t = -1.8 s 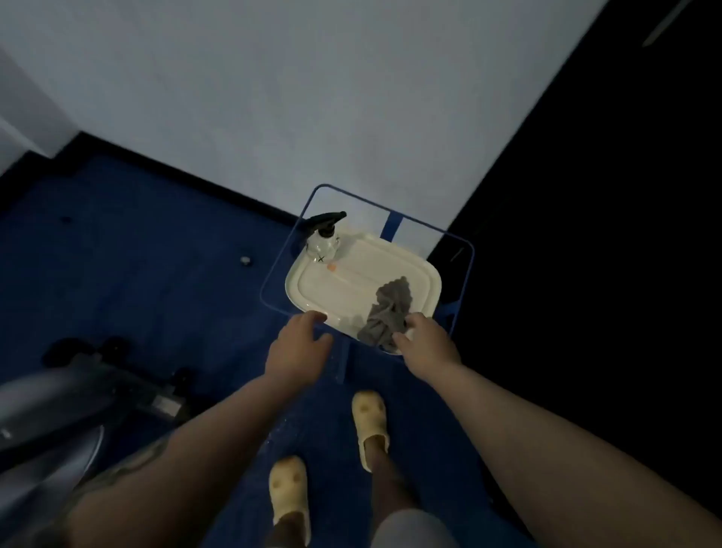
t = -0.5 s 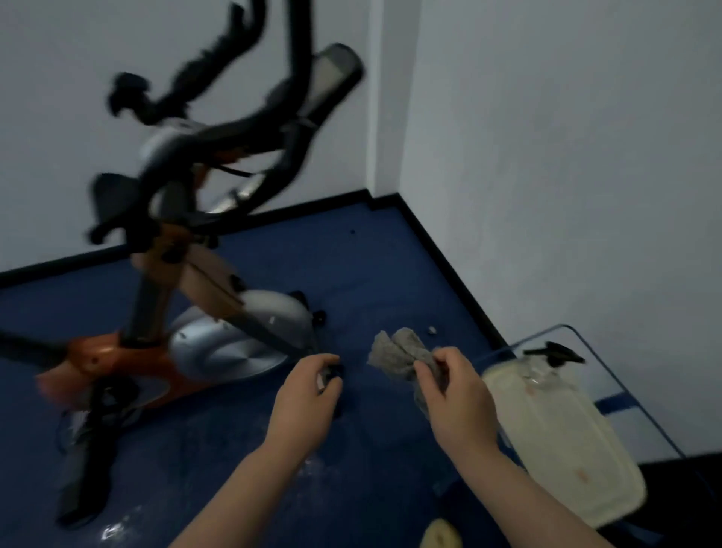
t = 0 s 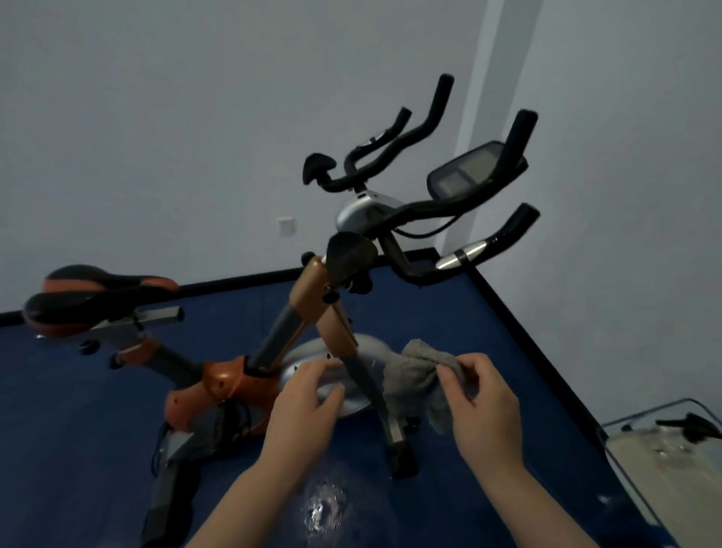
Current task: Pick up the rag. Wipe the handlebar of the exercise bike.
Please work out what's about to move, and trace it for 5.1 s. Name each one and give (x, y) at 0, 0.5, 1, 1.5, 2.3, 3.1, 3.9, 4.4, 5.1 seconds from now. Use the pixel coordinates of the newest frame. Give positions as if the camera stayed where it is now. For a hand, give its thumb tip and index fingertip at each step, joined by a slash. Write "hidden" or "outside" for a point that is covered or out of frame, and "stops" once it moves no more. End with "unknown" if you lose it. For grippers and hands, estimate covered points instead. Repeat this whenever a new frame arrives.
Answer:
gray rag: (420, 380) (365, 260) (344, 247) (340, 242) (358, 240) (356, 248) (388, 240) (385, 244) (456, 252)
left hand: (343, 384)/(352, 366) (309, 267)/(313, 251) (324, 242)/(332, 233) (321, 234)/(334, 239) (348, 228)/(355, 238) (343, 226)/(351, 235) (343, 227)/(350, 239) (345, 221)/(354, 228) (420, 234)/(411, 248)
right hand: (442, 368)/(448, 378) (374, 245)/(381, 236) (337, 265)/(348, 247) (338, 248)/(346, 237) (359, 225)/(368, 237) (361, 241)/(366, 253) (385, 237)/(397, 241) (386, 250)/(393, 244) (464, 249)/(463, 248)

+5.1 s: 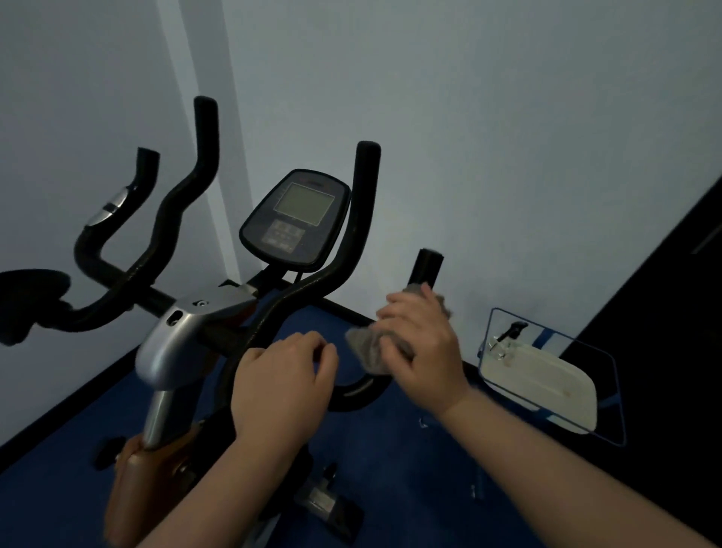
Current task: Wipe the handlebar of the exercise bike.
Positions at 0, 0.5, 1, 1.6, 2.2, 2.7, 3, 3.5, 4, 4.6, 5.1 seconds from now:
gray rag: (381, 337) (406, 267) (433, 279) (375, 365) (308, 377) (279, 369) (297, 374) (383, 340) (406, 278) (415, 244) (376, 357)
left hand: (327, 341)/(324, 363) (327, 340)/(324, 361) (328, 339)/(322, 367) (293, 342)/(307, 336) (225, 392)/(237, 375) (232, 388)/(246, 376) (239, 393)/(256, 377) (320, 338)/(329, 329) (320, 342)/(329, 338) (317, 337)/(324, 337) (296, 335)/(306, 330)
right hand: (387, 327)/(380, 324) (398, 261)/(402, 250) (434, 275)/(426, 269) (327, 387)/(330, 385) (296, 397)/(319, 378) (266, 369)/(284, 368) (300, 412)/(279, 368) (378, 333)/(379, 330) (399, 276)/(410, 275) (429, 235)/(440, 209) (381, 335)/(378, 348)

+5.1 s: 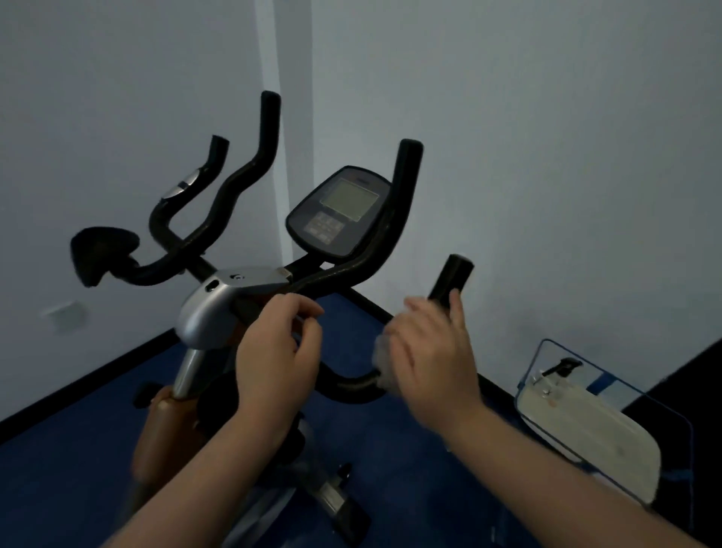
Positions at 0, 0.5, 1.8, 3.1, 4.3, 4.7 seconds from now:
gray rag: (387, 356) (318, 370) (367, 288) (316, 287) (292, 314) (301, 308)
left hand: (310, 318)/(320, 314) (243, 350)/(254, 342) (243, 331)/(253, 325) (242, 329)/(250, 322) (204, 362)/(214, 355) (210, 359)/(222, 356)
right hand: (394, 334)/(391, 348) (302, 379)/(326, 364) (356, 242)/(361, 232) (303, 280)/(306, 266) (264, 298)/(258, 290) (277, 286)/(269, 279)

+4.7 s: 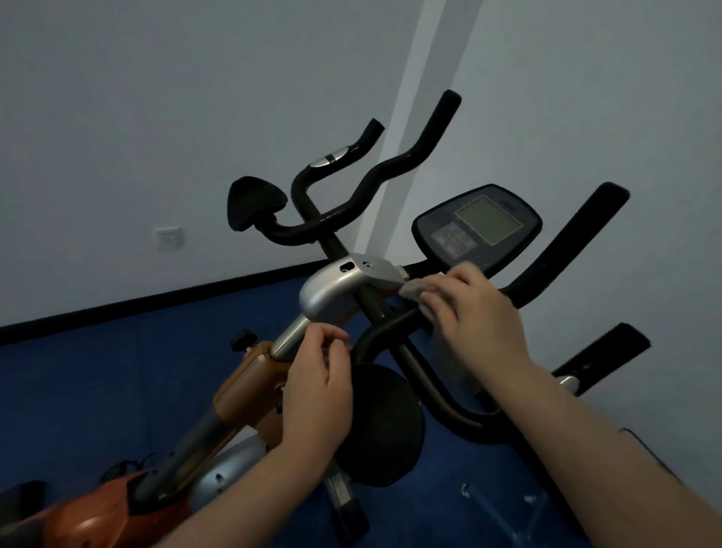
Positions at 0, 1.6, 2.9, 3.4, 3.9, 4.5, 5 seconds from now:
gray rag: (438, 322) (624, 193) (533, 288) (506, 306) (446, 327) (445, 317) (406, 326)
left hand: (339, 342)/(355, 344) (470, 279)/(458, 298) (470, 276)/(453, 300) (457, 268)/(460, 284) (385, 293)/(400, 288) (349, 298)/(369, 306) (347, 305)/(366, 313)
right hand: (421, 292)/(412, 282) (635, 185)/(643, 181) (526, 261)/(522, 249) (496, 263)/(496, 266) (446, 277)/(440, 269) (441, 285)/(438, 281) (384, 321)/(374, 314)

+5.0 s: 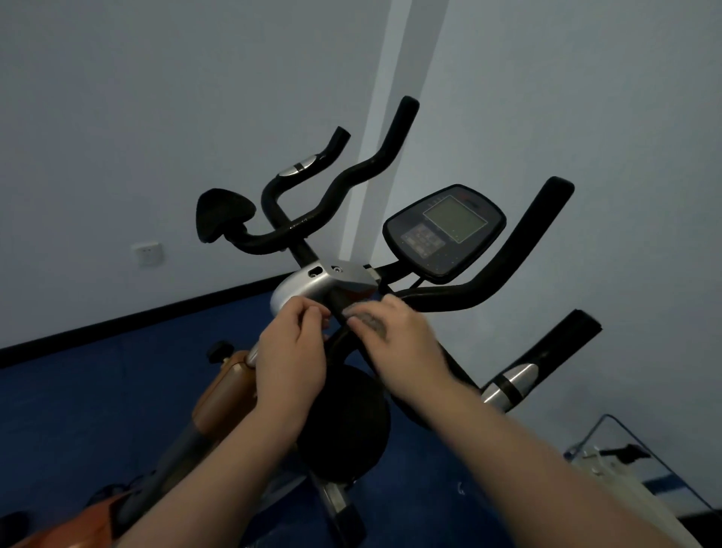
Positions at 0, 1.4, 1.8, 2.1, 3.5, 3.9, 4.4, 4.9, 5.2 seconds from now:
gray rag: (372, 325) (328, 296) (324, 301) (397, 310) (394, 376) (479, 379) (515, 349) (477, 385) (440, 401)
left hand: (313, 308)/(332, 315) (319, 318)/(333, 330) (319, 319)/(333, 333) (326, 321)/(340, 324) (369, 365)/(381, 362) (438, 361)/(444, 359) (424, 366)/(434, 371) (412, 359)/(426, 361) (388, 409)/(401, 388)
right hand: (349, 322)/(340, 315) (327, 292)/(327, 286) (318, 299)/(316, 294) (378, 278)/(376, 266) (380, 382)/(389, 365) (472, 404)/(465, 405) (504, 388)/(498, 361) (459, 414)/(453, 392) (417, 425)/(419, 405)

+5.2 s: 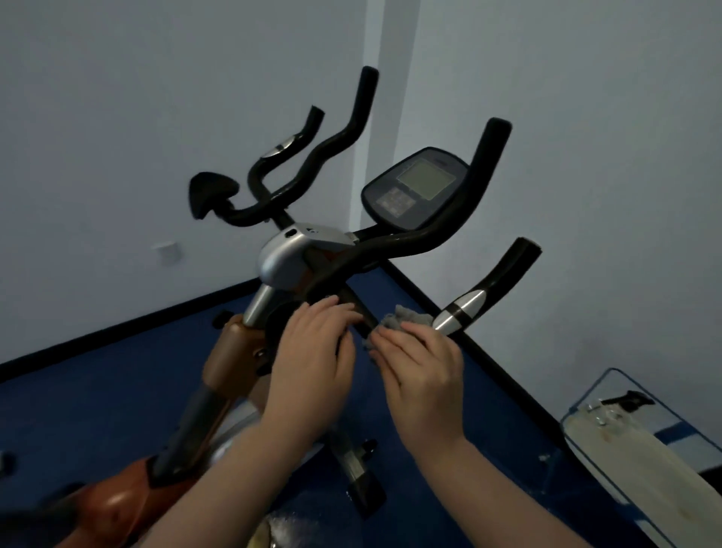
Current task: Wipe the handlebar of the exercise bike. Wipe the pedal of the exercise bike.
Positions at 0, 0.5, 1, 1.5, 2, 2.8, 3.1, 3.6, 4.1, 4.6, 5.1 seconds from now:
gray rag: (397, 328) (332, 459) outside outside outside outside outside outside outside (29, 222) (148, 143)
left hand: (348, 333)/(361, 317) (256, 475)/(254, 421) outside outside outside outside outside outside outside (53, 212)/(56, 206) (176, 176)/(182, 172)
right hand: (378, 349)/(379, 332) (310, 483)/(304, 473) outside outside outside outside outside outside outside (47, 209)/(49, 204) (160, 114)/(158, 109)

